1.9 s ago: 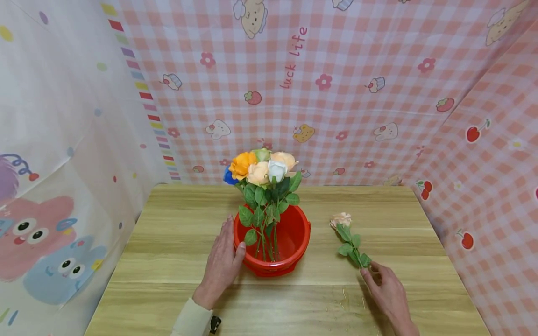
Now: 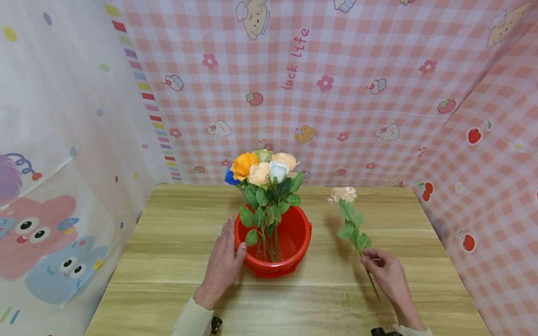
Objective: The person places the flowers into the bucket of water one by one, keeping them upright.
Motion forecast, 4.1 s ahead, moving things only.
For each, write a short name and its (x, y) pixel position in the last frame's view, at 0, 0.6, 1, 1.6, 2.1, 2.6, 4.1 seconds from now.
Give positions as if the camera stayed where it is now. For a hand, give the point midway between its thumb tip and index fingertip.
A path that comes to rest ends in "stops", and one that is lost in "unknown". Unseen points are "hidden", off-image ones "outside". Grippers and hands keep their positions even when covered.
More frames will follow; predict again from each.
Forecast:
peach rose with leafy stem: (352, 227) (349, 210) (344, 200) (333, 184) (319, 174) (303, 175) (277, 205)
right hand: (356, 251) (348, 236) (342, 228) (327, 215) (314, 207) (299, 207) (281, 228)

